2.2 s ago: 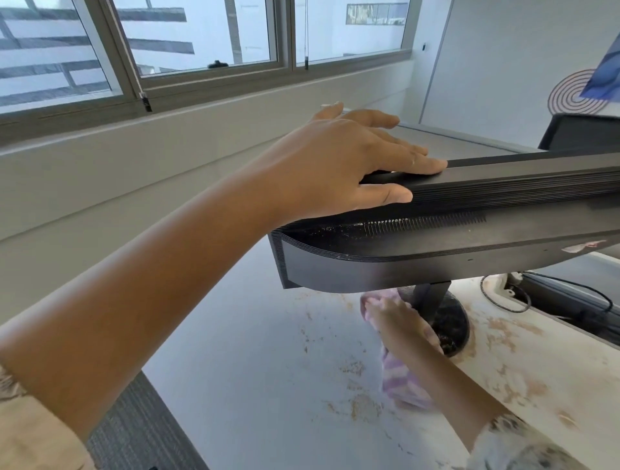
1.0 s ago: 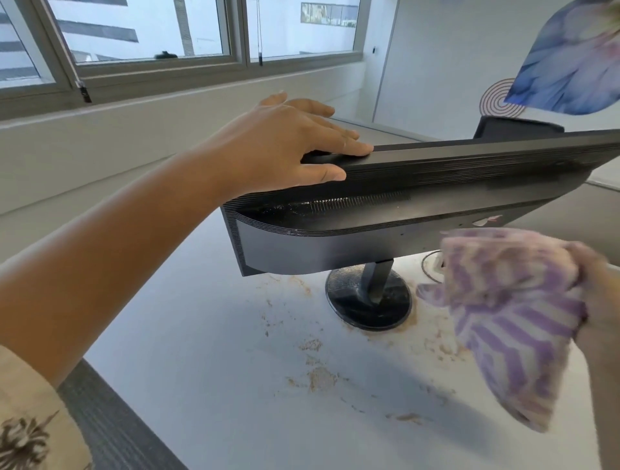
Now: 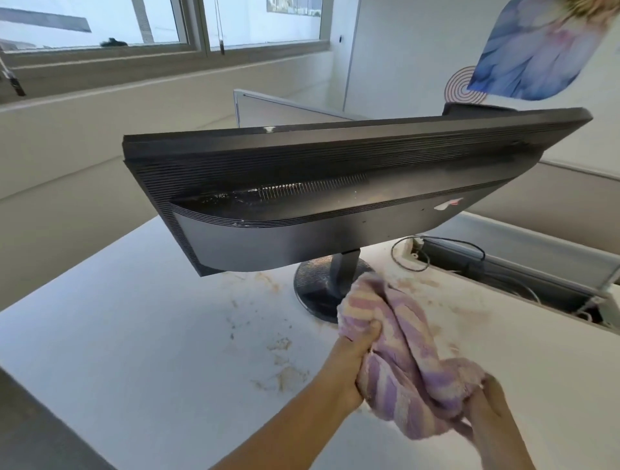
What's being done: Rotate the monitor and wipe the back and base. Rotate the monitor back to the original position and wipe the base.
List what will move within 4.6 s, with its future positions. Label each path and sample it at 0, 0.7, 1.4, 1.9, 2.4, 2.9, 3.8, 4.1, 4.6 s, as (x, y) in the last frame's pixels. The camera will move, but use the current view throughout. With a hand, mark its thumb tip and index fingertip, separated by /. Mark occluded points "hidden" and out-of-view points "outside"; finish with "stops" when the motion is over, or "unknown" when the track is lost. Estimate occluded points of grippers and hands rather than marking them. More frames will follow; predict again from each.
black Acer monitor: (354, 192) (354, 192) (354, 192) (354, 192) (354, 192) (354, 192) (339, 214) (348, 239) (372, 247)
purple and white zigzag cloth: (402, 359) (348, 331) (382, 301) (379, 273) (400, 285) (517, 467) outside stops
left hand: (385, 320)/(390, 321) (328, 312)/(323, 311) unknown
right hand: (461, 367)/(457, 342) (338, 308)/(331, 276) (365, 302)/(371, 301) (389, 279)/(383, 277) (406, 288)/(400, 280) (507, 440)/(494, 418) (410, 185)/(410, 188) (276, 369)/(297, 345) (316, 382)/(341, 385)

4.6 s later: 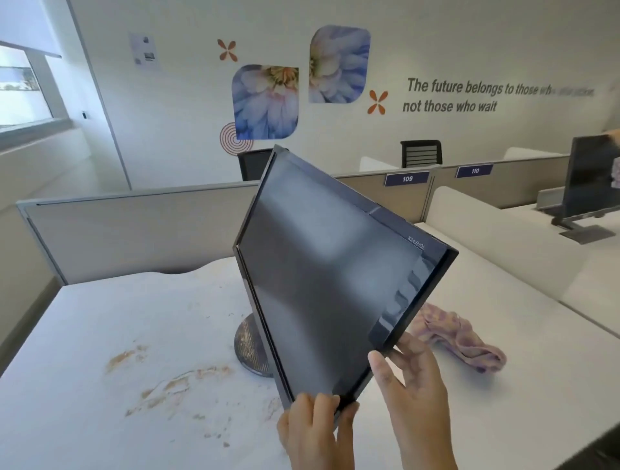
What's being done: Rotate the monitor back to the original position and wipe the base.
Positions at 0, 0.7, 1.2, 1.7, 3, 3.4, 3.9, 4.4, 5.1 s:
black Acer monitor: (325, 266) (321, 255) (315, 239) (300, 231) (326, 223) stops
purple and white zigzag cloth: (457, 337) (457, 337) (457, 337) (457, 337) (464, 306) (458, 309) (472, 295) (487, 285) (408, 300)
left hand: (362, 430)/(345, 419) (248, 354)/(242, 342) (284, 371)/(250, 346) (260, 364)/(240, 352) (412, 350)/(393, 331) (437, 313)/(424, 302) (438, 300)/(424, 273) (441, 312)/(437, 314) (413, 264)/(415, 267)
right hand: (370, 357)/(386, 341) (449, 293)/(444, 280) (441, 242)/(433, 237) (415, 215)/(405, 214) (448, 299)/(450, 287) (440, 293)/(448, 293) (448, 264)/(439, 274) (476, 248)/(476, 246) (391, 348)/(385, 338)

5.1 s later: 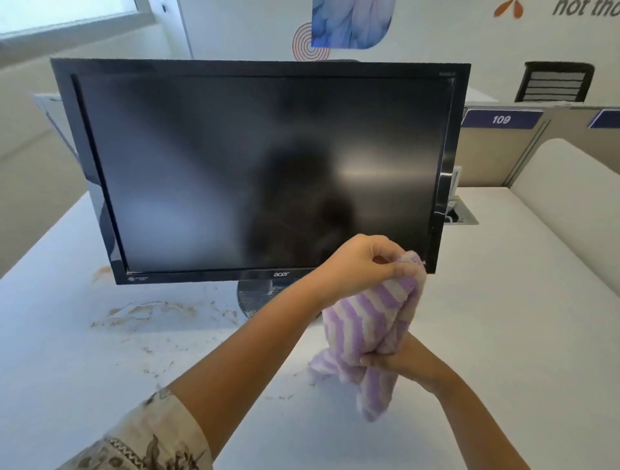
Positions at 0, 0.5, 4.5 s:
black Acer monitor: (271, 174) (271, 174) (229, 175)
purple and white zigzag cloth: (370, 325) (350, 317) (245, 295)
left hand: (415, 263)/(413, 271) (334, 334)/(337, 342) (107, 227)/(120, 228)
right hand: (353, 361)/(355, 342) (338, 310)/(365, 289) (260, 302)/(264, 292)

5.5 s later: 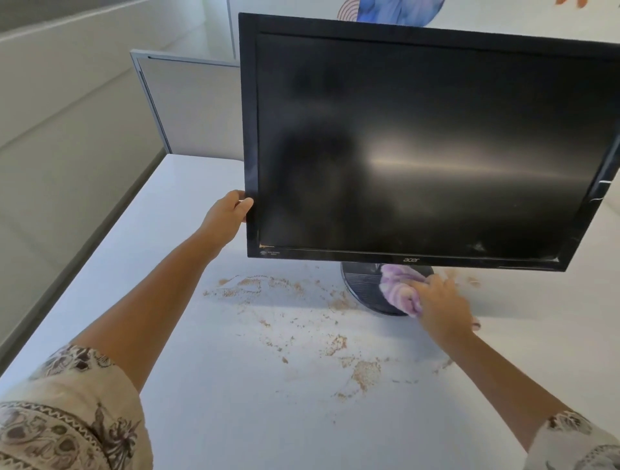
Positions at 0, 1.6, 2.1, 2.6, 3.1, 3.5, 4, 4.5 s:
black Acer monitor: (426, 150) (429, 157) (432, 155) (426, 158) (424, 160) (424, 160) (424, 160) (415, 162)
purple and white zigzag cloth: (403, 289) (401, 305) (383, 291) (415, 287) (410, 299) (404, 311) (457, 304) (433, 285)
left hand: (247, 196)/(250, 198) (247, 199)/(248, 200) (248, 197)/(248, 196) (249, 199)/(250, 198) (225, 210)/(225, 196) (405, 336)/(415, 291) (421, 316)/(431, 282) (247, 213)/(243, 199)
right hand: (517, 280)/(481, 252) (430, 334)/(428, 310) (379, 291)/(378, 289) (514, 335)/(582, 297) unknown

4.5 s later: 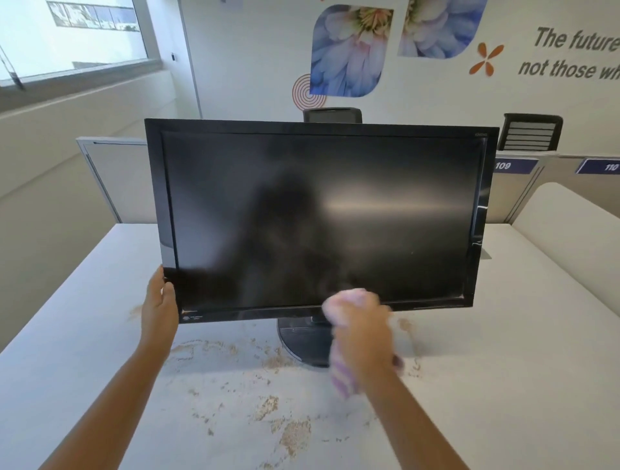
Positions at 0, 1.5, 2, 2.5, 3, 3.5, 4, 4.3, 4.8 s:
purple and white zigzag cloth: (347, 334) (486, 361) (344, 365) (380, 349) (419, 354) (447, 338) (462, 375) (487, 392) (556, 409)
left hand: (164, 283)/(165, 268) (179, 333)/(187, 317) (338, 376)/(322, 346) (321, 325)/(322, 312) (386, 288)/(380, 278) (462, 333)/(491, 311) (381, 294)/(402, 292) (487, 317)/(491, 298) (560, 345)/(598, 338)
right hand: (341, 317)/(343, 309) (487, 328)/(506, 327) (370, 346)/(371, 337) (463, 332)/(459, 328) (477, 328)/(483, 303) (436, 308)/(459, 281) (567, 315)/(559, 308) (498, 333)/(510, 328) (595, 398)/(572, 341)

